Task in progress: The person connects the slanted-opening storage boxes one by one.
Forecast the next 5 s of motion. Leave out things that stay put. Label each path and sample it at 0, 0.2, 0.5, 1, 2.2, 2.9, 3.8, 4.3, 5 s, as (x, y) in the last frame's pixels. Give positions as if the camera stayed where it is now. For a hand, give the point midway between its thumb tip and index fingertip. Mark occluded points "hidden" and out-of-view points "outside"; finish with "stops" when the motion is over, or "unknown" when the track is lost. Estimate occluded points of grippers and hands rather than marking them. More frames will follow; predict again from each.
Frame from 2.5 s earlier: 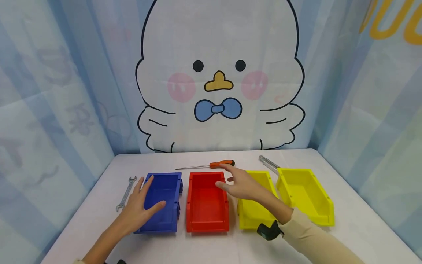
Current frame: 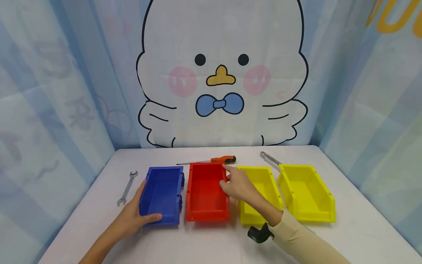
red storage bin: (208, 192) (207, 190) (205, 188) (202, 184) stops
right hand: (223, 173) (222, 172) (220, 168) (218, 164) (217, 162) (216, 164) (211, 160) (188, 162) (183, 165)

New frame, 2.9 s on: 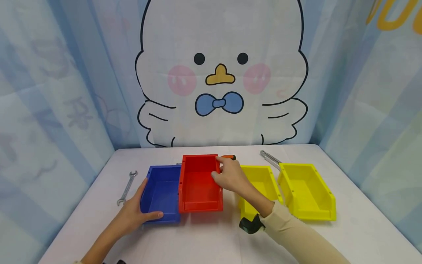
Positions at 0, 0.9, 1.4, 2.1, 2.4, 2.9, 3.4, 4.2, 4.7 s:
right hand: (216, 164) (211, 159) (188, 162) (183, 165) (183, 165) (182, 166) (182, 167) stops

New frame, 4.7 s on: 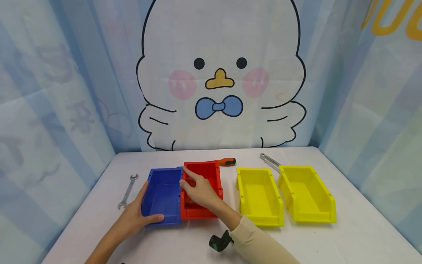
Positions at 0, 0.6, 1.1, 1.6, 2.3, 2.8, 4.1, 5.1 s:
right hand: (183, 173) (183, 174) (184, 176) (184, 177) (184, 179) (184, 180) (266, 173) (271, 181)

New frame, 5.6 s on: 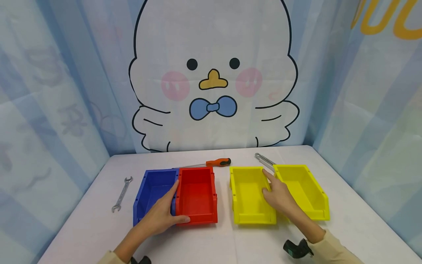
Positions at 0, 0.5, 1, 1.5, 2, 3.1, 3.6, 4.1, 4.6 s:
yellow storage bin: (252, 195) (248, 190) (243, 186) (239, 183) (238, 182) (236, 185) stops
right hand: (264, 179) (260, 173) (256, 168) (252, 166) (251, 165) (249, 167) (249, 168) (246, 159) (221, 164)

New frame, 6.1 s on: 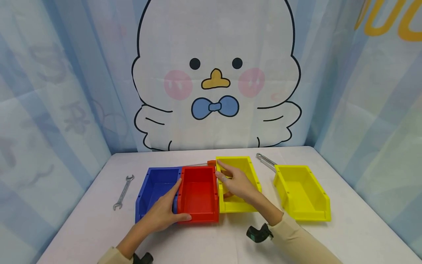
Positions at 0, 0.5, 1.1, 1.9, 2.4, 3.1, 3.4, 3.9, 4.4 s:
right hand: (217, 167) (217, 168) (216, 169) (216, 173) (217, 173) (216, 174) stops

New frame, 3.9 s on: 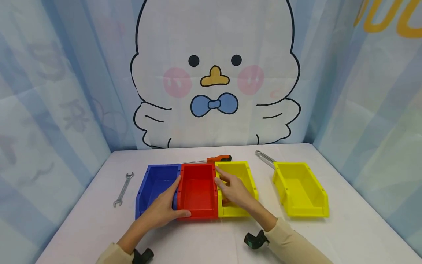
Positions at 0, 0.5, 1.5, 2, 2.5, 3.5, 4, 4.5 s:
yellow storage bin: (301, 190) (301, 190) (301, 190) (301, 190) (301, 190) (298, 186) (286, 179) (279, 177)
left hand: (188, 193) (188, 192) (208, 185) (220, 191) stops
right hand: (216, 173) (215, 174) (246, 165) (303, 168) (310, 174) (308, 172) (297, 164) (289, 162)

